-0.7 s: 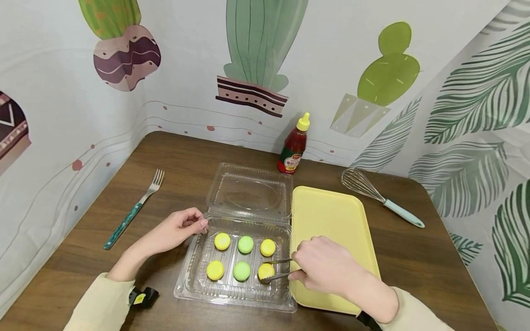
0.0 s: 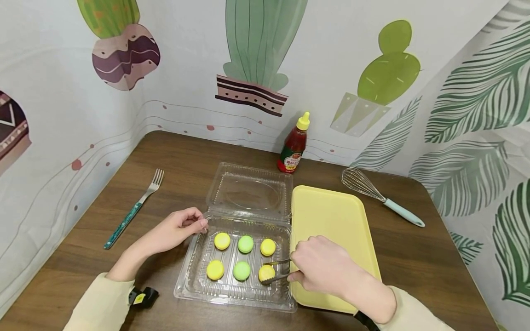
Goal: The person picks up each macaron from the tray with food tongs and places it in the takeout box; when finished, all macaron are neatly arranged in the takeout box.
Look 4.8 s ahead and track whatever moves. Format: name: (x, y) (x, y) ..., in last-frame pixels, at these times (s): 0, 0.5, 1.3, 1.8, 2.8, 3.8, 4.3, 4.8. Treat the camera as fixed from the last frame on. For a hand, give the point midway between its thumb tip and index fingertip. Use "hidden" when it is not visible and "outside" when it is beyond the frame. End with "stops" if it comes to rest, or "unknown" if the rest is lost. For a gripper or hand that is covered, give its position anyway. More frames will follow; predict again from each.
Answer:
metal food tongs: (288, 268) (287, 269) (294, 259) (308, 249) (350, 226) (390, 226) (393, 232) (396, 236)
right hand: (300, 279) (299, 278) (301, 269) (311, 254) (354, 235) (389, 232) (392, 238) (397, 242)

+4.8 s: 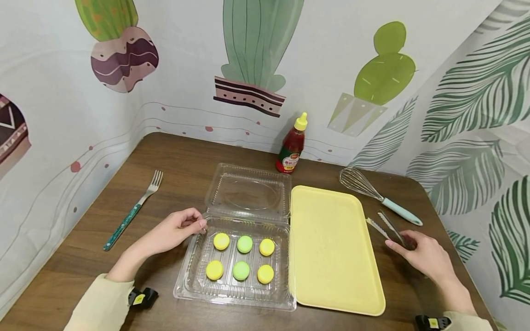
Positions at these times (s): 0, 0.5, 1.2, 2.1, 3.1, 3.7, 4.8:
metal food tongs: (393, 234) (396, 240) (398, 242) (407, 254) stops
left hand: (204, 227) (204, 226) (204, 226) (200, 213) (213, 188) (214, 187) (214, 177)
right hand: (395, 240) (397, 245) (400, 247) (380, 219) (310, 193) (291, 191) (296, 182)

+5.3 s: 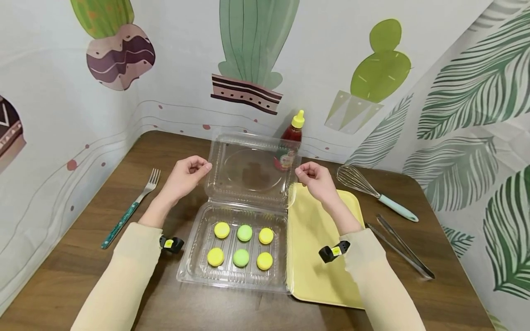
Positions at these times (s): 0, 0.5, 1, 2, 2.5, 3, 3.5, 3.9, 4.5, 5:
clear plastic takeout box: (245, 222) (246, 221) (245, 224) (241, 238) (241, 241) stops
left hand: (210, 167) (210, 165) (203, 164) (193, 204) (190, 227) (193, 238) (194, 240) (192, 245) (192, 251) (192, 252)
right hand: (298, 172) (303, 172) (308, 180) (306, 220) (302, 243) (297, 256) (295, 256) (294, 258) (291, 265) (291, 266)

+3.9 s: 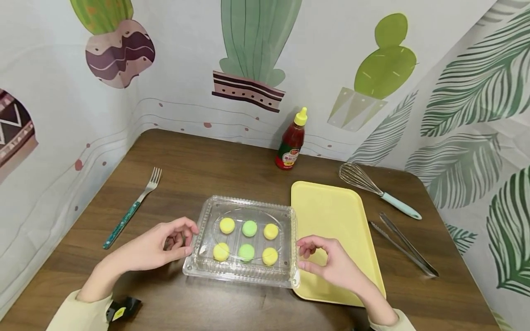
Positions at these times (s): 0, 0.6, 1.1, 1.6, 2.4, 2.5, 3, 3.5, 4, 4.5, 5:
left hand: (195, 245) (195, 252) (195, 252) (194, 261) (192, 274) (192, 274) (191, 272) (191, 270) (191, 269) stops
right hand: (298, 257) (295, 265) (295, 266) (297, 274) (297, 281) (297, 281) (296, 283) (296, 282) stops

